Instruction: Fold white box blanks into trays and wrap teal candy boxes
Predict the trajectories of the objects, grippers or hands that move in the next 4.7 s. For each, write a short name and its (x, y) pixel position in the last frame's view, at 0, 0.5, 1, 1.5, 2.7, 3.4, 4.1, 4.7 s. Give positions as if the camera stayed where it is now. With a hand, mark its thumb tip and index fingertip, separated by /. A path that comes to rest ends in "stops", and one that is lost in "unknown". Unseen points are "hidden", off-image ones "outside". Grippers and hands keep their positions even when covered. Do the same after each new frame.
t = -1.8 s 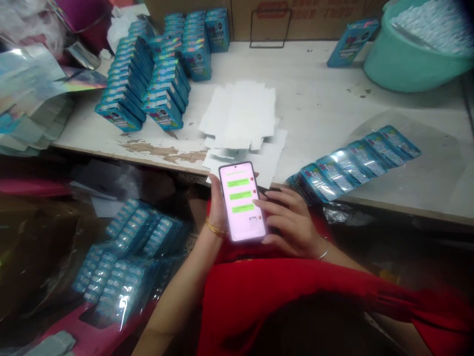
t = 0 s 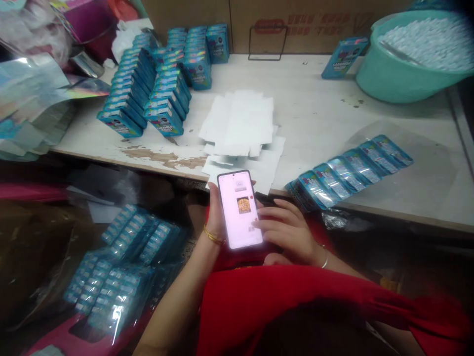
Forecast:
right hand: (262, 265)/(263, 243) (261, 237)/(262, 228) (259, 234)/(260, 225) (261, 252)/(261, 236) (264, 254)/(265, 240) (260, 230)/(261, 223) (263, 241)/(263, 232) (261, 229)/(261, 223)

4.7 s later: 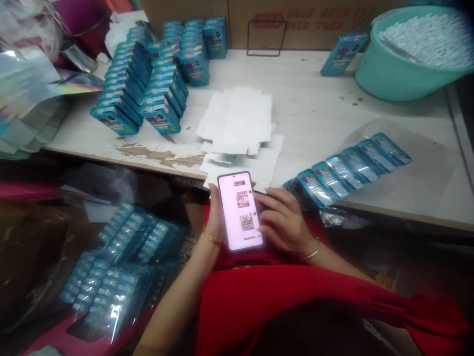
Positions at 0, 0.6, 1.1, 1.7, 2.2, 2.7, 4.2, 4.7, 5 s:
right hand: (259, 229)/(260, 222) (261, 250)/(262, 236) (261, 230)/(261, 223) (258, 225)/(258, 218) (261, 242)/(261, 233) (260, 229)/(260, 223) (261, 229)/(262, 223) (259, 227)/(259, 220) (258, 233)/(259, 226)

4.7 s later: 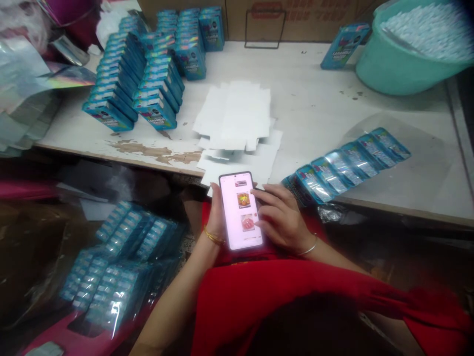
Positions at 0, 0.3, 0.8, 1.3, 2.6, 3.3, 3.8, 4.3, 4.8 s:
left hand: (213, 183)/(254, 183) (212, 183)/(254, 183) (213, 184)/(254, 184) (213, 185)/(254, 185) (205, 186)/(251, 183) (206, 189)/(252, 187) (207, 191)/(253, 187) (202, 190)/(251, 183) (202, 192)/(249, 184)
right hand: (256, 223)/(257, 217) (256, 230)/(256, 223) (258, 226)/(259, 220) (259, 224)/(259, 219) (249, 215)/(242, 223) (247, 243)/(239, 220) (248, 228)/(240, 219) (254, 214)/(242, 211) (253, 222)/(240, 213)

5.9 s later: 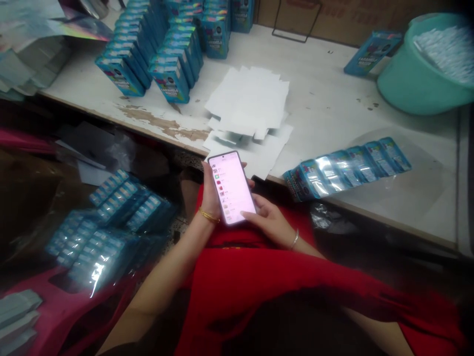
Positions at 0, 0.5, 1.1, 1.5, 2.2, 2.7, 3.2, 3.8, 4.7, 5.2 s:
smartphone with lit screen: (233, 188) (236, 194) (239, 197) (239, 196) (230, 187) (232, 189) (236, 193) (232, 189) (237, 194) (229, 185)
left hand: (202, 165)/(245, 165) (206, 167)/(253, 171) (213, 169)/(250, 168) (211, 168)/(252, 170) (197, 164)/(243, 163) (200, 163)/(246, 164) (206, 165)/(252, 169) (202, 165)/(248, 166) (207, 165)/(253, 170) (196, 161)/(245, 161)
right hand: (243, 214)/(241, 196) (254, 202)/(258, 195) (238, 206)/(245, 199) (242, 215)/(248, 209) (263, 238)/(263, 240) (258, 241)/(256, 234) (247, 217)/(250, 213) (261, 243)/(258, 240) (247, 220)/(249, 214) (261, 230)/(262, 230)

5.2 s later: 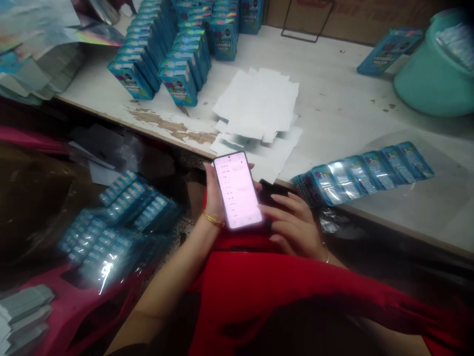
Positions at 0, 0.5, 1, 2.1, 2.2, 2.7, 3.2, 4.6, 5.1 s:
smartphone with lit screen: (238, 190) (236, 189) (245, 197) (247, 197) (246, 197) (246, 196) (245, 195) stops
left hand: (204, 165)/(254, 165) (204, 165)/(252, 164) (213, 167)/(261, 171) (218, 168)/(262, 172) (217, 168)/(263, 172) (215, 168)/(263, 173) (215, 167)/(261, 172) (211, 168)/(259, 170) (211, 167)/(259, 170)
right hand: (271, 237)/(272, 237) (277, 248)/(273, 244) (259, 228)/(260, 221) (256, 227)/(259, 218) (260, 223)/(262, 216) (264, 223)/(265, 217) (257, 226)/(261, 220) (269, 244)/(268, 233) (269, 215)/(269, 213)

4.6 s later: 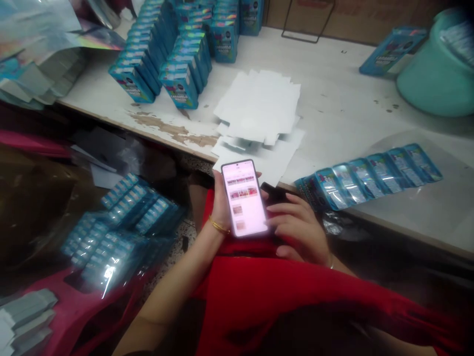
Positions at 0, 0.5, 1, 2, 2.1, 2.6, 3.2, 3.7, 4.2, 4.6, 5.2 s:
right hand: (274, 251)/(272, 239) (273, 220)/(273, 219) (264, 208)/(253, 213) (247, 241)/(252, 193) (248, 240)/(251, 194) (259, 252)/(260, 247) (258, 249)/(256, 238) (255, 230)/(257, 223) (252, 231)/(253, 222) (263, 229)/(264, 222) (262, 231)/(263, 223)

